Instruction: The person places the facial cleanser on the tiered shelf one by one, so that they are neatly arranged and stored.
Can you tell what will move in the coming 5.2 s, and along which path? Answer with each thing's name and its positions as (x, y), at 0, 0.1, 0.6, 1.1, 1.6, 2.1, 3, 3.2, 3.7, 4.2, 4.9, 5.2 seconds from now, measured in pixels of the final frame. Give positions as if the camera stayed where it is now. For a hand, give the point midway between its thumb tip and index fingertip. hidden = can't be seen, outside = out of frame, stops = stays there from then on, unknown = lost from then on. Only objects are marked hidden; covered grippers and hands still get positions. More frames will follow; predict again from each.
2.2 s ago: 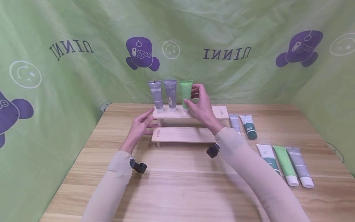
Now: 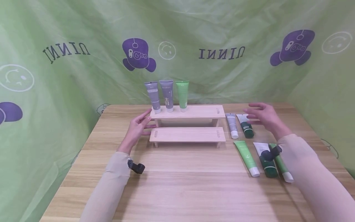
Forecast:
white and dark green cleanser tube: (246, 126) (246, 126) (246, 126) (246, 126) (246, 126) (246, 126) (245, 125) (246, 125) (247, 114) (245, 104) (230, 97) (222, 97)
right hand: (248, 106) (249, 107) (251, 113) (251, 119) (249, 122) (248, 123) (247, 122) (248, 121) (250, 110) (248, 99) (234, 92) (226, 92)

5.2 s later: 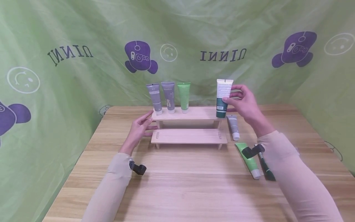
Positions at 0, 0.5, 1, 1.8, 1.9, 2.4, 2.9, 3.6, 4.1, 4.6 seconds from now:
white and dark green cleanser tube: (223, 98) (209, 98) (202, 98) stops
right hand: (228, 93) (214, 95) (206, 94) (204, 94) (203, 94) (203, 95) (207, 94) (226, 93) (237, 100) (241, 109)

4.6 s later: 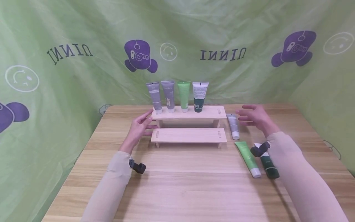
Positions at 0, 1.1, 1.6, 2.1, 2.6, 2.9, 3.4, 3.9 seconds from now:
gray-purple cleanser tube: (234, 126) (234, 126) (233, 126) (234, 126) (234, 127) (235, 123) (241, 113) (242, 102)
right hand: (240, 109) (237, 121) (236, 122) (235, 123) (236, 123) (236, 120) (243, 108) (244, 96)

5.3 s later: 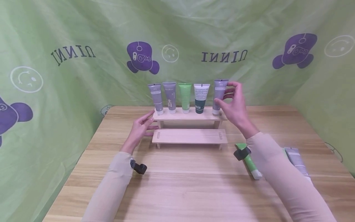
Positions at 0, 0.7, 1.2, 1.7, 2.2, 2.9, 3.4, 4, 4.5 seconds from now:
right hand: (222, 92) (220, 95) (220, 95) (220, 95) (222, 93) (239, 95) (267, 106) (295, 135) unknown

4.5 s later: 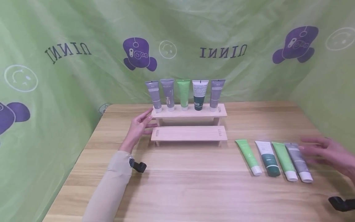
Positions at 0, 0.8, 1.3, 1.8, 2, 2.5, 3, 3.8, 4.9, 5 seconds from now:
gray-purple cleanser tube: (299, 162) (298, 162) (298, 161) (297, 161) (297, 162) (300, 159) (293, 147) (242, 126) (178, 119) (175, 120)

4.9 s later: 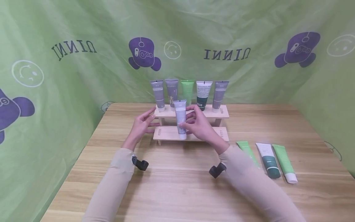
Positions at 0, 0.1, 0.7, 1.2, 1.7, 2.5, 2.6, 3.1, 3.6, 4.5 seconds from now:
gray-purple cleanser tube: (181, 119) (178, 120) (169, 120) (166, 121) stops
right hand: (183, 118) (180, 118) (171, 119) (168, 121) (167, 122) (181, 123) (186, 123) (213, 127) (247, 137) (294, 150)

